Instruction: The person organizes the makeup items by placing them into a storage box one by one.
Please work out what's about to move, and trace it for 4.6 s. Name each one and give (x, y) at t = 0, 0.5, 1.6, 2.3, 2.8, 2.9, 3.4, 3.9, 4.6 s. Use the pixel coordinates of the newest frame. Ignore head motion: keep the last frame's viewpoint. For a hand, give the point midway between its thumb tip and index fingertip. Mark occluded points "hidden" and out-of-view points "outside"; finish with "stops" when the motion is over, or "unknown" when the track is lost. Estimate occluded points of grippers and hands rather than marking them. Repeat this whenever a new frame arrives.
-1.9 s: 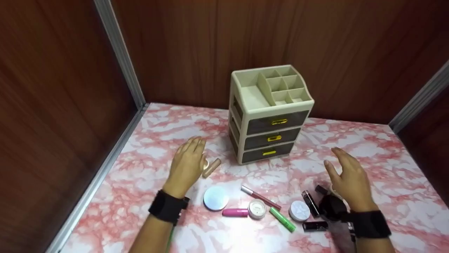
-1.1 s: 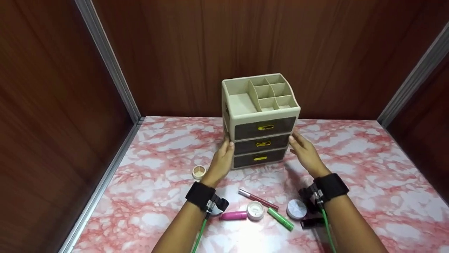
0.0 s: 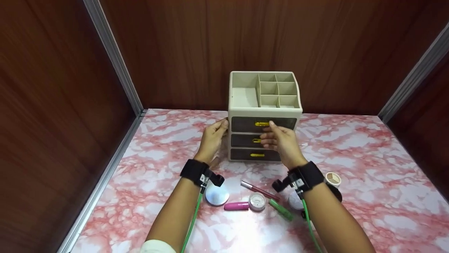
smoky clear drawer with gold handle: (263, 124) (265, 127) (265, 143) stops
round black compact: (335, 195) (335, 195) (335, 195) (335, 195) (335, 195) (335, 195) (335, 195) (326, 191) (337, 155)
left hand: (231, 117) (234, 121) (233, 119) (233, 118) (232, 120) (231, 122) (230, 129) (232, 132) (234, 135)
right hand: (270, 124) (270, 126) (269, 157) (271, 160) (290, 164) (299, 164) (342, 171) (326, 186) (333, 150)

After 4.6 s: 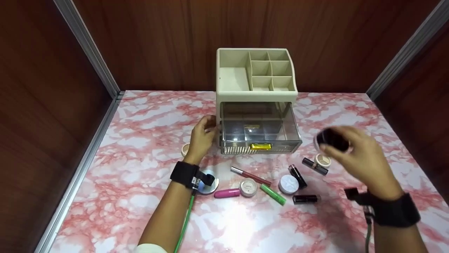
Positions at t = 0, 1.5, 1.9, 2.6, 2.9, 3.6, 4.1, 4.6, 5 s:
round black compact: (333, 141) (274, 131) stops
left hand: (223, 120) (223, 120) (223, 120) (222, 120) (222, 120) (221, 118) (222, 136) (221, 174) (217, 184)
right hand: (327, 135) (270, 126) (270, 127) (312, 111) (300, 113) (285, 124) stops

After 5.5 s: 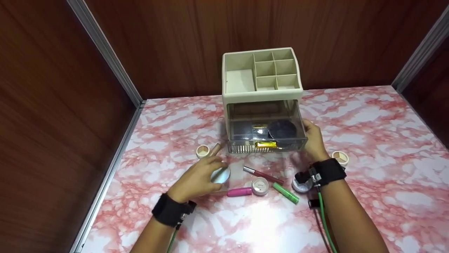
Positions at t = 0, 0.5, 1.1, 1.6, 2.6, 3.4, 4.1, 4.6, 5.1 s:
smoky clear drawer with gold handle: (265, 129) (265, 129) (265, 129) (265, 129) (265, 129) (265, 129) (267, 129) (265, 123) (264, 117)
round pale blue compact: (220, 174) (227, 154) (245, 120) (251, 128) (251, 134) (234, 136) stops
left hand: (230, 174) (240, 155) (257, 118) (263, 124) (264, 128) (237, 128) (235, 145) (234, 134) (234, 123)
right hand: (296, 124) (296, 123) (296, 124) (295, 124) (297, 123) (312, 119) (306, 145) (305, 132) (301, 119)

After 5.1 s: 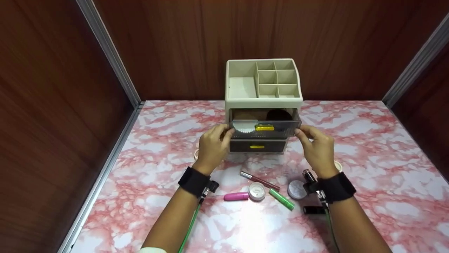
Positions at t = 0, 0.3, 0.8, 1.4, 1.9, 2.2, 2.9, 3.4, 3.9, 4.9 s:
smoky clear drawer with gold handle: (265, 124) (264, 120) (262, 117) stops
smoky clear drawer with gold handle: hidden (259, 133) (259, 133) (259, 133) (259, 133) (259, 133) (258, 132) (260, 136) (260, 139) (259, 149)
left hand: (236, 127) (235, 121) (232, 113) (234, 111) (230, 117) (229, 123) stops
right hand: (300, 127) (298, 122) (299, 114) (298, 112) (296, 122) (277, 132) (266, 131) (267, 136) (267, 145) (268, 165)

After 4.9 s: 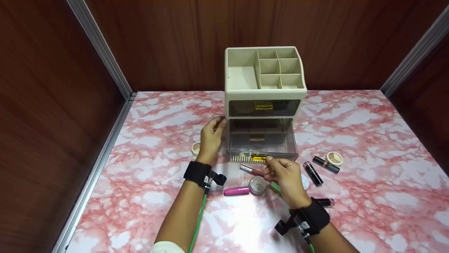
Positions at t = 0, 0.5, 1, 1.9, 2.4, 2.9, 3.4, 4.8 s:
small clear jar of white powder: (257, 186) (257, 186) (257, 186) (258, 185) (257, 184) (259, 159) (252, 140) (239, 146)
right hand: (270, 159) (271, 161) (264, 172) (257, 183) (256, 181) (259, 159) (251, 139) (241, 142)

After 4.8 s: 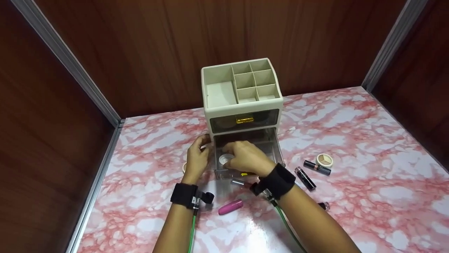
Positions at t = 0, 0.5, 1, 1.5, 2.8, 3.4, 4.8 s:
small round concealer palette: (324, 160) (324, 160) (324, 160) (323, 161) (255, 151) (245, 160) (246, 161)
right hand: (228, 157) (228, 158) (267, 131) (319, 140) (255, 147) (243, 157) (243, 159)

